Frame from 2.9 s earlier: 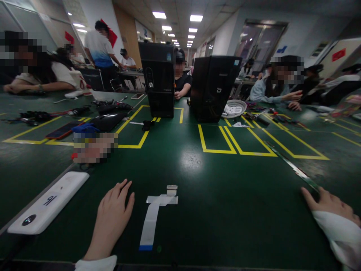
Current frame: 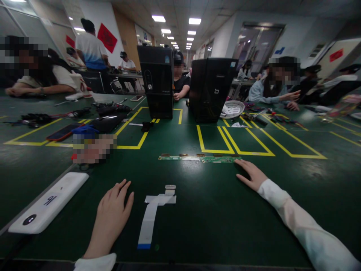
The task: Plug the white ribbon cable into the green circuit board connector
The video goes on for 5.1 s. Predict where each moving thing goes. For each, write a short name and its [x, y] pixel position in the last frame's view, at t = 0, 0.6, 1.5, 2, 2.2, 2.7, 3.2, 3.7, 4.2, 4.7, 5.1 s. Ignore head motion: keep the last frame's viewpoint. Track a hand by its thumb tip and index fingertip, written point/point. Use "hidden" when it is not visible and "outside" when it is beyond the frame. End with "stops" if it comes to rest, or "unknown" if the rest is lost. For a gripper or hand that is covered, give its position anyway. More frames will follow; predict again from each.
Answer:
long green circuit board: [200, 158] [180, 160] [168, 170] stops
white ribbon cable: [151, 212] [151, 212] [151, 212] [151, 212] [165, 199] [181, 189] [186, 186] stops
left hand: [132, 193]/[128, 183] [132, 193]/[129, 183] [132, 194]/[129, 183] [144, 200]/[147, 186] [160, 209]/[169, 193] [184, 205]/[187, 188] [192, 202]/[191, 185] [195, 205]/[191, 182] [195, 202]/[190, 182] [194, 201]/[189, 182] [191, 194]/[191, 180]
right hand: [237, 174]/[234, 161] [208, 179]/[205, 167] [194, 190]/[191, 174] [197, 186]/[194, 173] [196, 186]/[193, 173] stops

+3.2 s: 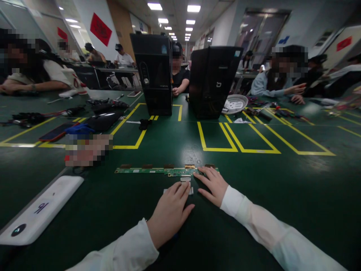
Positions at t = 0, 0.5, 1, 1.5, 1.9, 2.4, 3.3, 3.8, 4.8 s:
long green circuit board: [167, 171] [167, 170] [167, 171] [166, 171] [167, 171] [167, 172] [165, 174] [214, 182] [314, 186]
white ribbon cable: [187, 187] [188, 186] [188, 186] [188, 186] [189, 186] [172, 201] [173, 201] [221, 212] [297, 193]
left hand: [193, 205]/[193, 187] [197, 209]/[192, 184] [197, 205]/[191, 183] [196, 205]/[191, 183] [192, 198]/[192, 182] [162, 197]/[161, 180] [127, 200]/[122, 188] stops
right hand: [199, 189]/[194, 174] [199, 189]/[193, 174] [199, 190]/[193, 174] [199, 190]/[194, 175] [199, 190]/[194, 174] [199, 189]/[194, 174] [190, 196]/[183, 182] [240, 211]/[230, 195] [324, 225]/[311, 209]

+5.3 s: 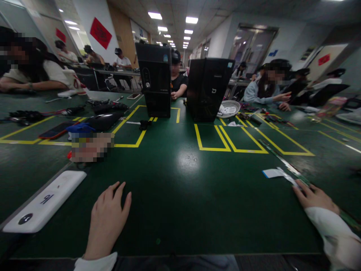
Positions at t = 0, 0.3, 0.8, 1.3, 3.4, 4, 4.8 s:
long green circuit board: [287, 166] [286, 165] [287, 165] [287, 165] hidden [279, 177] [201, 163]
white ribbon cable: [278, 173] [280, 179] [262, 170] [182, 176] [157, 208] stops
right hand: [293, 184]/[298, 181] [293, 184]/[298, 184] [274, 175]/[274, 171] [197, 173]/[192, 167] unknown

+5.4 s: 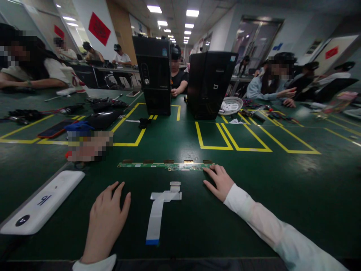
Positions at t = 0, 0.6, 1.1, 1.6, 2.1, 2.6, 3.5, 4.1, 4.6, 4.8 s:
white ribbon cable: [157, 209] [157, 209] [157, 209] [178, 188] [187, 182] [187, 180] [187, 179] [187, 178] [187, 177] [172, 207]
left hand: [129, 194]/[122, 184] [129, 194]/[123, 184] [135, 195]/[132, 182] [179, 209]/[185, 191] [191, 196]/[192, 180] [194, 196]/[192, 180] [193, 195]/[190, 178] [195, 195]/[190, 177] [195, 193]/[191, 177] [186, 185]/[186, 170]
right hand: [205, 180]/[204, 169] [197, 179]/[192, 171] stops

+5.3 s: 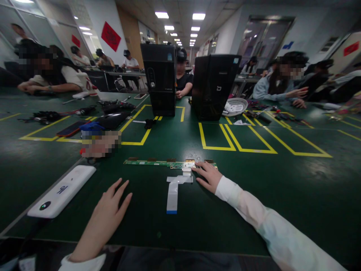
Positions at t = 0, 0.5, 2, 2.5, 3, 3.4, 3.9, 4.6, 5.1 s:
long green circuit board: [170, 164] [170, 164] hidden hidden [298, 171] [295, 161] [297, 161] [294, 161] [283, 155]
white ribbon cable: [173, 190] [173, 190] hidden hidden [282, 176] [276, 160] [277, 162] [275, 158] [259, 152]

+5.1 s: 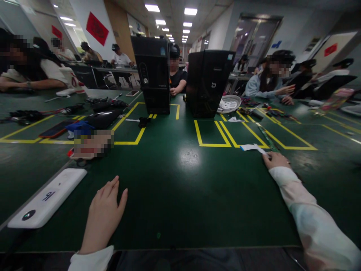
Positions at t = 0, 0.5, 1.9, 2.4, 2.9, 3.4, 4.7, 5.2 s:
long green circuit board: [275, 149] hidden [286, 153] [289, 153] [282, 150] [277, 158] [164, 157] [168, 159]
white ribbon cable: [253, 147] hidden [156, 206] [156, 206] [156, 206] [156, 206] [156, 206] [159, 224]
left hand: [127, 192]/[119, 181] [126, 191]/[118, 181] [126, 191]/[118, 182] [126, 191]/[118, 182] [126, 192]/[120, 181] [126, 192]/[118, 181] [131, 191]/[125, 178] [180, 199]/[184, 185]

